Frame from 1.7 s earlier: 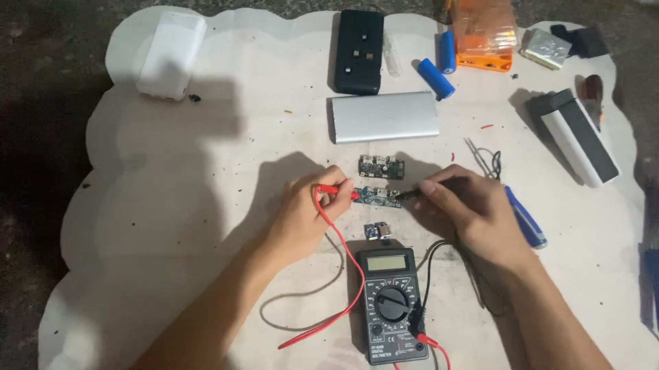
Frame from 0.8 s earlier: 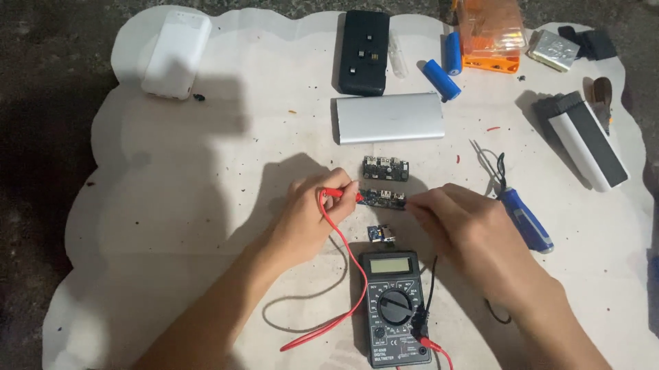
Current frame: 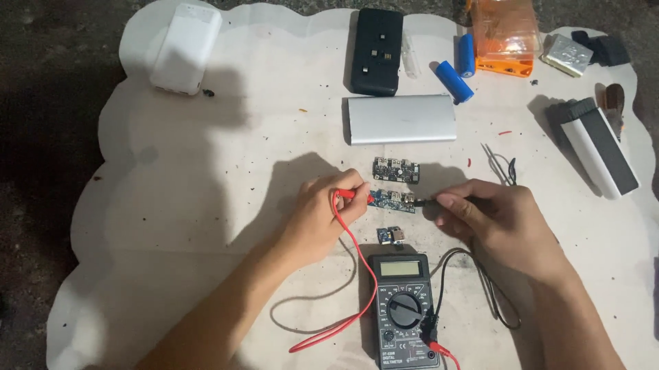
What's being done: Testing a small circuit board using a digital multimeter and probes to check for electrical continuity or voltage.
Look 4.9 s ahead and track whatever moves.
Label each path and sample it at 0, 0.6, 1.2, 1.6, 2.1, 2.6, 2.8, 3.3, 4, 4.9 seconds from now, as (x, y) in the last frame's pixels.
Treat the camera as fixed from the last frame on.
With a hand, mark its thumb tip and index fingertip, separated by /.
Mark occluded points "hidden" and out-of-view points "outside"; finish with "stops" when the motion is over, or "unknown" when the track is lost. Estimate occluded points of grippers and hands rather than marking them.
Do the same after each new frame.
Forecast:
red multimeter probe: (352, 195) (351, 193) (351, 193) (349, 193) (351, 193) (349, 192) (349, 193) (349, 191) (344, 184) (359, 191)
black probe-like hand tool: (441, 201) (438, 204) (437, 205) (434, 205) (438, 201) (442, 196) (445, 194) (446, 189) (445, 189) (446, 184)
left hand: (364, 188)/(344, 204) (363, 188)/(343, 208) (365, 187)/(345, 206) (363, 187)/(340, 207) (362, 189)/(345, 207) (363, 188)/(337, 206) (362, 188)/(337, 207) (364, 185)/(346, 209) (366, 195)/(363, 189) (378, 197)/(380, 189)
right hand: (448, 200)/(440, 202) (440, 211)/(434, 207) (436, 213)/(432, 207) (429, 213)/(426, 216) (420, 217)/(429, 218) (429, 199)/(427, 208) (430, 197)/(431, 210) (435, 188)/(435, 206) (435, 197)/(431, 177) (436, 192)/(432, 184)

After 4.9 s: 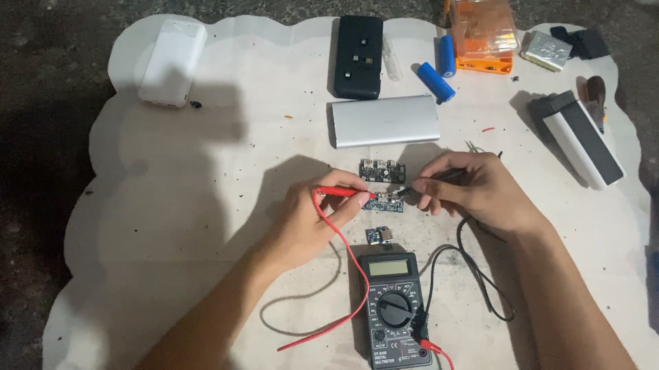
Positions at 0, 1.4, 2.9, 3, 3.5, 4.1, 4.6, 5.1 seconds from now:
left hand: (361, 197)/(363, 190) (366, 199)/(368, 190) (354, 193)/(355, 195) (352, 194)/(353, 196) (355, 195)/(355, 197) (357, 195)/(357, 196) (355, 194)/(350, 199) (356, 196)/(353, 201)
right hand: (419, 191)/(416, 182) (414, 194)/(411, 186) (428, 182)/(429, 186) (427, 185)/(430, 191) stops

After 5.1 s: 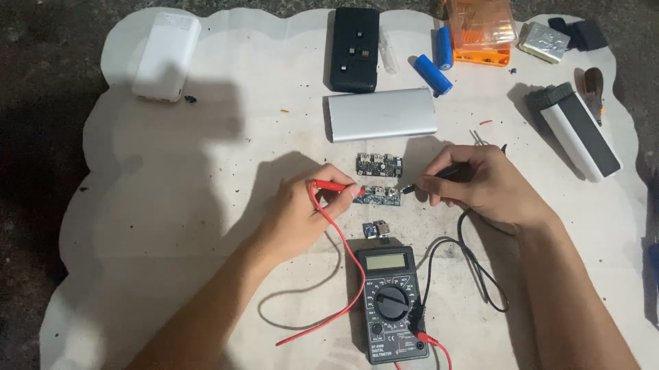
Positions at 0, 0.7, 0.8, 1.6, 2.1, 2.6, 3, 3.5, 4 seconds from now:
black probe-like hand tool: (430, 180) (432, 179) (432, 180) (428, 197) stops
right hand: (421, 182)/(425, 188) (423, 186)/(427, 186) (422, 184)/(426, 189) (421, 209)/(442, 204) (424, 208)/(449, 207) (422, 208)/(455, 214) (410, 211)/(453, 223) (419, 207)/(448, 218) (421, 207)/(443, 214)

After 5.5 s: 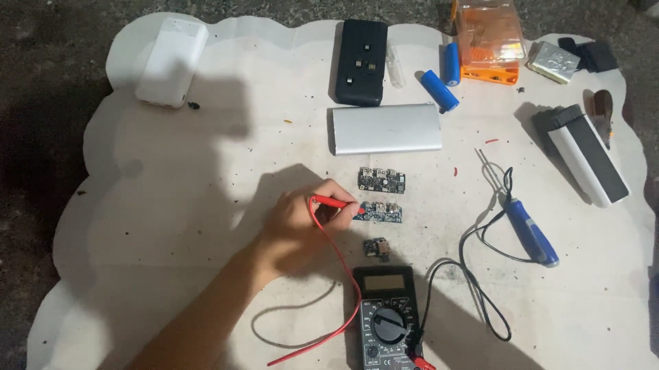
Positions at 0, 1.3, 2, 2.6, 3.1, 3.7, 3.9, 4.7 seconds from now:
red multimeter probe: (336, 203) (345, 210) stops
black probe-like hand tool: hidden (441, 201) (426, 208) (427, 210) (429, 209) stops
left hand: (355, 211)/(354, 208) (365, 218)/(367, 209) stops
right hand: outside (426, 199)/(408, 209) (406, 214)/(399, 208) (406, 216)/(400, 210) (410, 213)/(404, 207) stops

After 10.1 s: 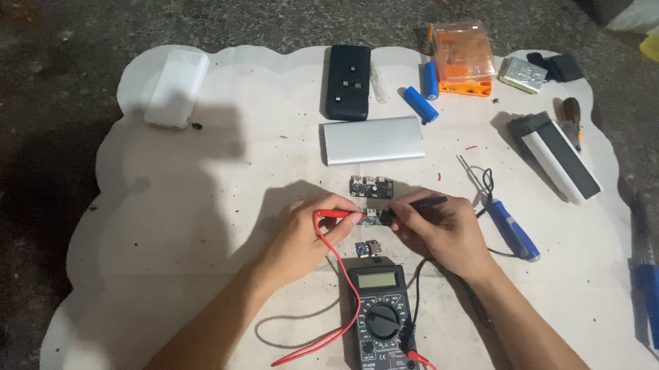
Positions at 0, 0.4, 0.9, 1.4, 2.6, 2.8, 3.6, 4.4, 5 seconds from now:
red multimeter probe: (340, 214) (338, 214) (340, 213) (339, 215) (323, 204) stops
left hand: (356, 215)/(359, 209) (354, 214)/(358, 208) (356, 216)/(359, 209) (356, 217)/(357, 211) (342, 208)/(340, 206) stops

